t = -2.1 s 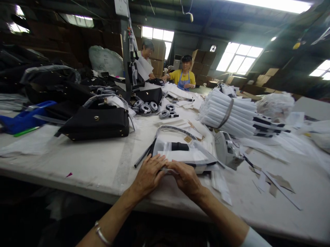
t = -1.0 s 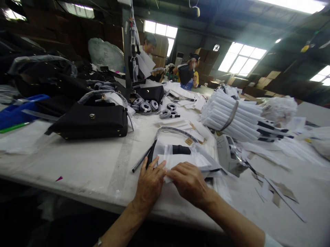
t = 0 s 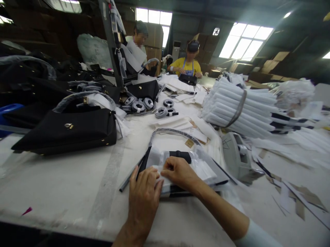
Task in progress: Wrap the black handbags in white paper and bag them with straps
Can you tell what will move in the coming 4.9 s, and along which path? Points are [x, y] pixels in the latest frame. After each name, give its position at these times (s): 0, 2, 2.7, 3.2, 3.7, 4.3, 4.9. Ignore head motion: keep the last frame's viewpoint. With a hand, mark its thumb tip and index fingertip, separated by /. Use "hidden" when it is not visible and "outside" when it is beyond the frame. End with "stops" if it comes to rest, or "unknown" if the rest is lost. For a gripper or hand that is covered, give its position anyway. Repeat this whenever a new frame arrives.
black handbag wrapped in white paper: [183, 172] [178, 164] [183, 174] [184, 175] [179, 172] [176, 172] [167, 187]
piece of clear tape: hidden hidden [114, 197] [133, 174] [130, 180] [152, 208] [152, 208]
left hand: [163, 188]/[165, 187] [166, 204]/[175, 189] [168, 204]/[175, 189] [168, 204]/[174, 188] [166, 203]/[174, 188] [163, 213]/[168, 199] [148, 161]/[147, 158]

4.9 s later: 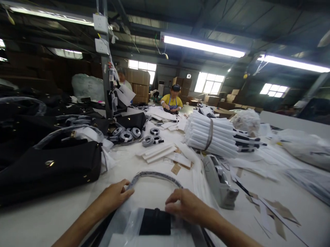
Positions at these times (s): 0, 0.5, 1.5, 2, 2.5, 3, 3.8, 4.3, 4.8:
black handbag wrapped in white paper: [155, 228] [160, 220] [159, 217] [150, 228] stops
brown hang tag with string: [176, 169] [176, 169] [174, 168] [168, 151] [120, 181] [123, 177] [131, 175] [123, 184] [96, 204]
left hand: [133, 195]/[132, 192] [135, 204]/[126, 210] [138, 190]/[133, 201] [133, 182]/[133, 189] [134, 186]/[138, 187] [132, 187]/[130, 189] [128, 184]/[129, 187] [124, 180]/[123, 186] [127, 195]/[132, 195]
right hand: [171, 213]/[170, 210] [186, 170]/[184, 162] [183, 168]/[184, 171] [174, 150]/[175, 151] [132, 174]/[137, 175] [138, 171]/[143, 170] [142, 177]/[138, 175] [139, 194]/[123, 189] [133, 175]/[134, 180]

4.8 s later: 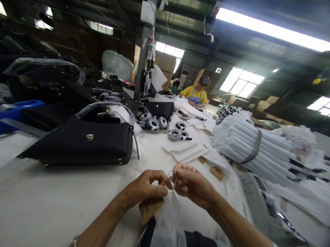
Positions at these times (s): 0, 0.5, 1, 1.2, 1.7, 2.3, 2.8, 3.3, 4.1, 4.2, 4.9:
brown hang tag with string: [151, 209] [159, 193] [170, 183] [193, 203] [192, 219] [183, 201] [161, 199] [152, 192] [158, 186] stops
left hand: [172, 199]/[173, 197] [177, 198]/[173, 193] [177, 192]/[182, 204] [164, 175]/[175, 180] [166, 194]/[168, 193] [160, 187]/[161, 190] [165, 185]/[162, 188] [168, 182]/[162, 186] [165, 182]/[165, 185] [165, 185]/[167, 187] [162, 192]/[159, 190]
right hand: [181, 177]/[179, 182] [167, 190]/[172, 190] [178, 183]/[172, 167] [198, 168]/[191, 159] [171, 210]/[168, 208] [169, 194]/[168, 199] [171, 201]/[168, 197] [162, 200]/[157, 198] [160, 186]/[166, 194] [161, 183]/[167, 192] [163, 186]/[165, 187]

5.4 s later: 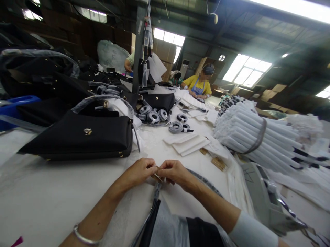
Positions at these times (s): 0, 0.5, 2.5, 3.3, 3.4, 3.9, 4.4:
black handbag wrapped in white paper: [188, 231] [188, 231] [200, 230] outside outside [202, 229] [193, 203]
brown hang tag with string: [157, 178] [156, 177] [149, 197] [146, 190] [145, 189] [143, 185] hidden
left hand: [161, 176]/[156, 180] [162, 174]/[161, 177] [165, 197]/[165, 192] [160, 196]/[165, 190] [160, 197]/[163, 190] [149, 198]/[151, 188] [165, 179]/[167, 177]
right hand: [160, 180]/[163, 180] [162, 178]/[164, 178] [168, 185]/[167, 177] outside outside outside/[162, 237] [220, 213]/[211, 205]

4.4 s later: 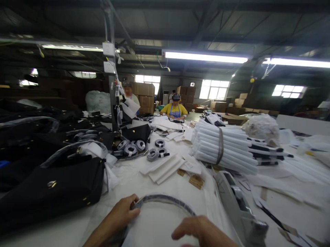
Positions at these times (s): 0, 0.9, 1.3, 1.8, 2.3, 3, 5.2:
black handbag wrapped in white paper: [162, 240] [158, 231] outside outside outside outside outside
coiled strap in plastic wrap: [153, 154] [152, 160] [158, 228] [155, 222] [156, 213] [152, 216] [152, 218]
left hand: [138, 220]/[142, 217] [140, 223]/[143, 217] [141, 220]/[145, 214] [141, 221]/[152, 204] [139, 221]/[151, 207] unknown
right hand: [181, 241]/[176, 235] [158, 172]/[157, 168] outside/[169, 244] [164, 215]/[163, 214] [159, 210]/[157, 201] [156, 212]/[159, 208] [274, 203]/[276, 206]

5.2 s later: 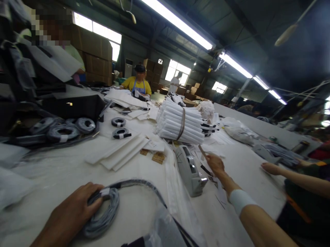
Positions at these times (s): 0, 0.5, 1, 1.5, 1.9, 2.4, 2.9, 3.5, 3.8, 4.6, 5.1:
black handbag wrapped in white paper: [155, 235] outside outside outside outside outside outside outside outside outside outside
coiled strap in plastic wrap: [102, 213] [101, 209] [102, 208] [99, 213] [101, 217] [91, 224] [89, 232] [94, 228] [91, 232] [91, 230] [89, 228]
brown paper strip: [203, 152] [140, 198] [93, 219] [101, 200] [94, 200] [84, 200] [87, 192] [94, 187] [96, 186] [98, 189] [88, 200]
left hand: [103, 203]/[107, 197] [101, 206]/[107, 198] [99, 206]/[105, 199] [103, 205]/[107, 199] [103, 205]/[106, 199] [99, 198]/[100, 209] [102, 203]/[97, 209] [103, 203]/[95, 205] [100, 209]/[98, 203] [100, 214]/[105, 206] [94, 213]/[103, 207]
right hand: [211, 165]/[211, 166] [150, 221]/[145, 203] [109, 238]/[105, 240] [112, 206]/[107, 211] [111, 203]/[108, 208] [98, 218]/[99, 219] [95, 222]/[92, 230] [95, 211]/[107, 196] [96, 214]/[107, 199] [94, 208]/[104, 204] [96, 214]/[88, 213]

